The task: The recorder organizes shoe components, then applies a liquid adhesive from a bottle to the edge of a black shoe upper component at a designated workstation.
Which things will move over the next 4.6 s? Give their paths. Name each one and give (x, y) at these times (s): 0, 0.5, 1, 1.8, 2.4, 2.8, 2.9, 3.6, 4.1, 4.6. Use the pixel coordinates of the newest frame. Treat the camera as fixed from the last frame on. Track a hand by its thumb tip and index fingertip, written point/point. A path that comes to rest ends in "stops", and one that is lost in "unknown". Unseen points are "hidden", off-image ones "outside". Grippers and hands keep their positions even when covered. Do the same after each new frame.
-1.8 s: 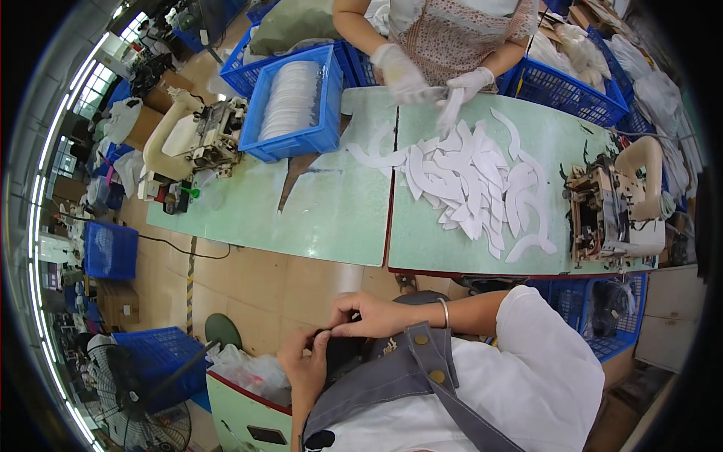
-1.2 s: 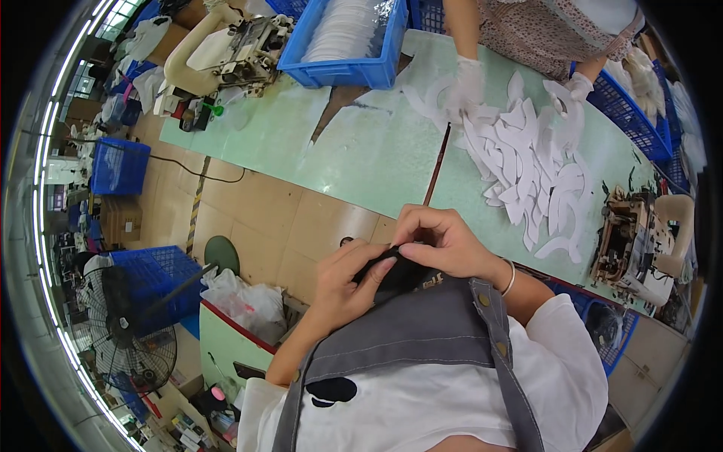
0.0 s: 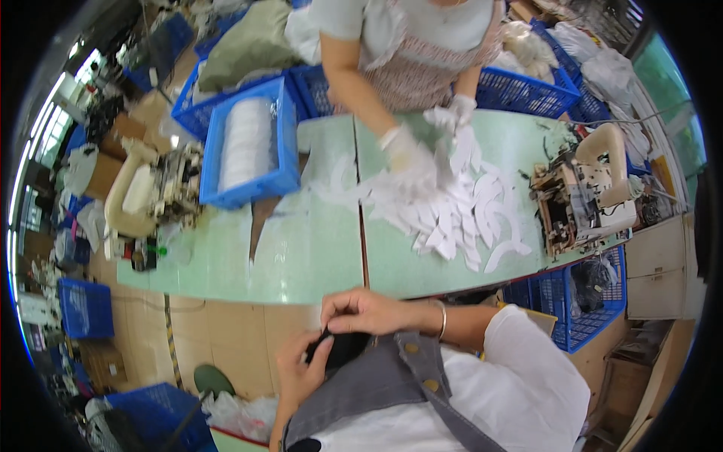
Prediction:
black shoe upper piece: (342, 347) (336, 347) (332, 351) (327, 344) (331, 352) (337, 348) (334, 348) (353, 344) (356, 330) (333, 328)
left hand: (328, 343)/(322, 337) (324, 340)/(319, 335) (318, 343)/(316, 338) (302, 343)/(299, 340) (320, 339)/(318, 339) (320, 340)/(320, 343) (317, 342)/(317, 341) (343, 344)/(337, 337) (339, 333)/(330, 334) (314, 339)/(300, 334)
right hand: (329, 330)/(327, 331) (329, 334)/(329, 330) (329, 336)/(324, 334) (341, 333)/(333, 323) (332, 337)/(329, 334) (357, 326)/(340, 330) (362, 324)/(348, 328) (355, 335)/(345, 334) (377, 318)/(363, 317) (353, 312)/(350, 302)

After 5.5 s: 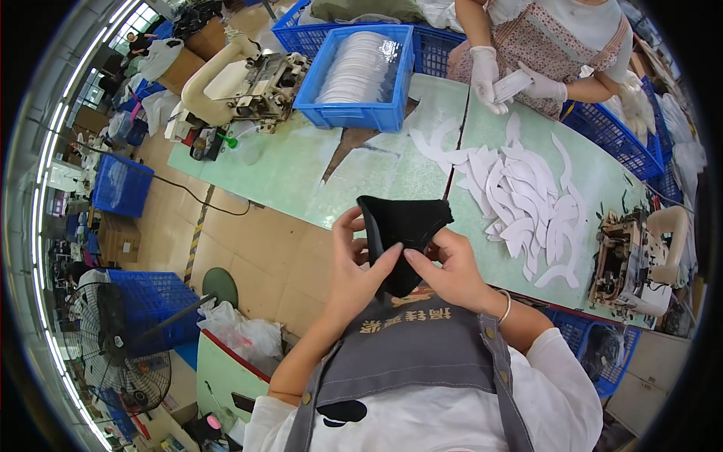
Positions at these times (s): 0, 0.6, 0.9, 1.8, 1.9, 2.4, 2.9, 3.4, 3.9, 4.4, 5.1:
black shoe upper piece: (401, 234) (417, 212) (387, 217) (390, 248) (390, 249) (401, 260) (411, 266) (424, 232) (420, 219) (377, 254) (251, 284)
left hand: (391, 244)/(374, 217) (366, 231)/(376, 218) (324, 227)/(341, 222) (341, 229)/(352, 226) (341, 228)/(352, 226) (345, 233)/(359, 241) (356, 234)/(355, 256) (375, 221)/(372, 240) (414, 263)/(414, 281) (330, 248)/(343, 248) (229, 288)/(235, 284)
right hand: (411, 253)/(426, 257) (448, 203)/(439, 198) (426, 255)/(420, 245) (421, 215)/(418, 198) (420, 215)/(418, 203) (417, 236)/(429, 243) (427, 242)/(443, 246) (442, 210)/(447, 215) (443, 202)/(442, 206) (389, 230)/(399, 238) (254, 260)/(258, 260)

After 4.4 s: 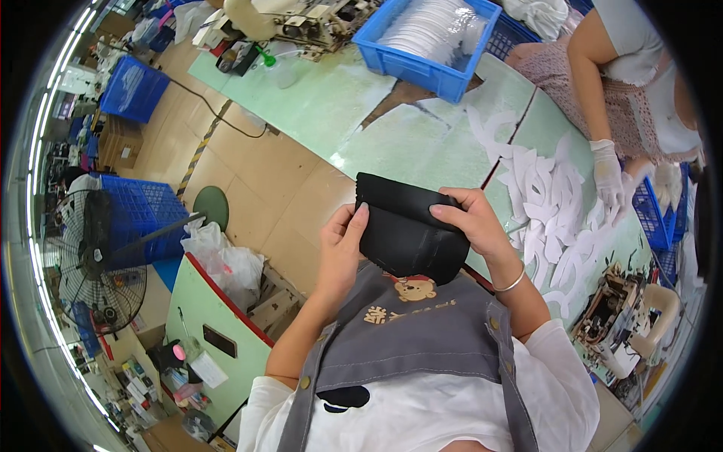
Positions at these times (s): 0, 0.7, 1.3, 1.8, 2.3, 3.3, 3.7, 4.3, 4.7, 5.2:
black shoe upper piece: (411, 229) (259, 226) (176, 255) (161, 210) (130, 145) (123, 120) (126, 97) (142, 63) (145, 44) (145, 33)
left hand: (363, 209)/(375, 212) (232, 224)/(238, 220) (157, 256)/(171, 260) (149, 204)/(153, 199) (129, 163)/(124, 153) (120, 123)/(120, 121) (123, 97)/(124, 96) (136, 64)/(137, 63) (144, 50)/(146, 45) (145, 32)/(146, 31)
right hand: (433, 208)/(438, 219) (269, 199)/(274, 200) (166, 233)/(180, 237) (161, 193)/(157, 187) (139, 143)/(129, 144) (127, 117)/(127, 111) (130, 93)/(134, 87) (149, 54)/(150, 52) (144, 45)/(144, 43) (147, 28)/(147, 28)

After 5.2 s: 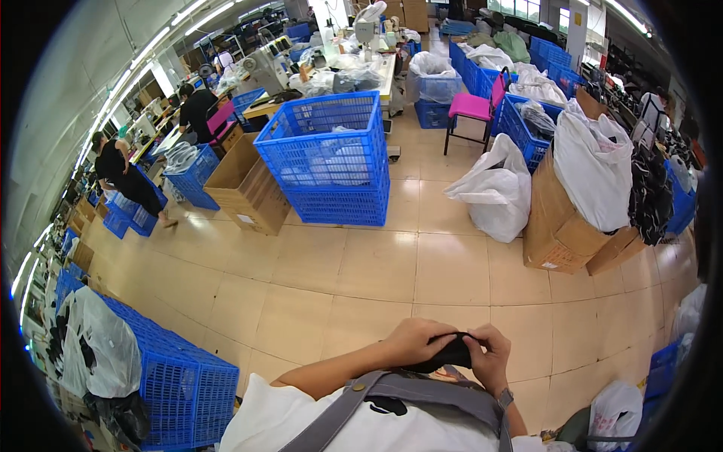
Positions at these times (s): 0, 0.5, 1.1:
black shoe upper piece: (445, 354) (453, 172) (439, 86)
left hand: (451, 342)/(456, 333) (446, 180)/(447, 168) (435, 93)/(435, 83)
right hand: (468, 336)/(470, 333) (461, 173)/(462, 159) (446, 92)/(444, 80)

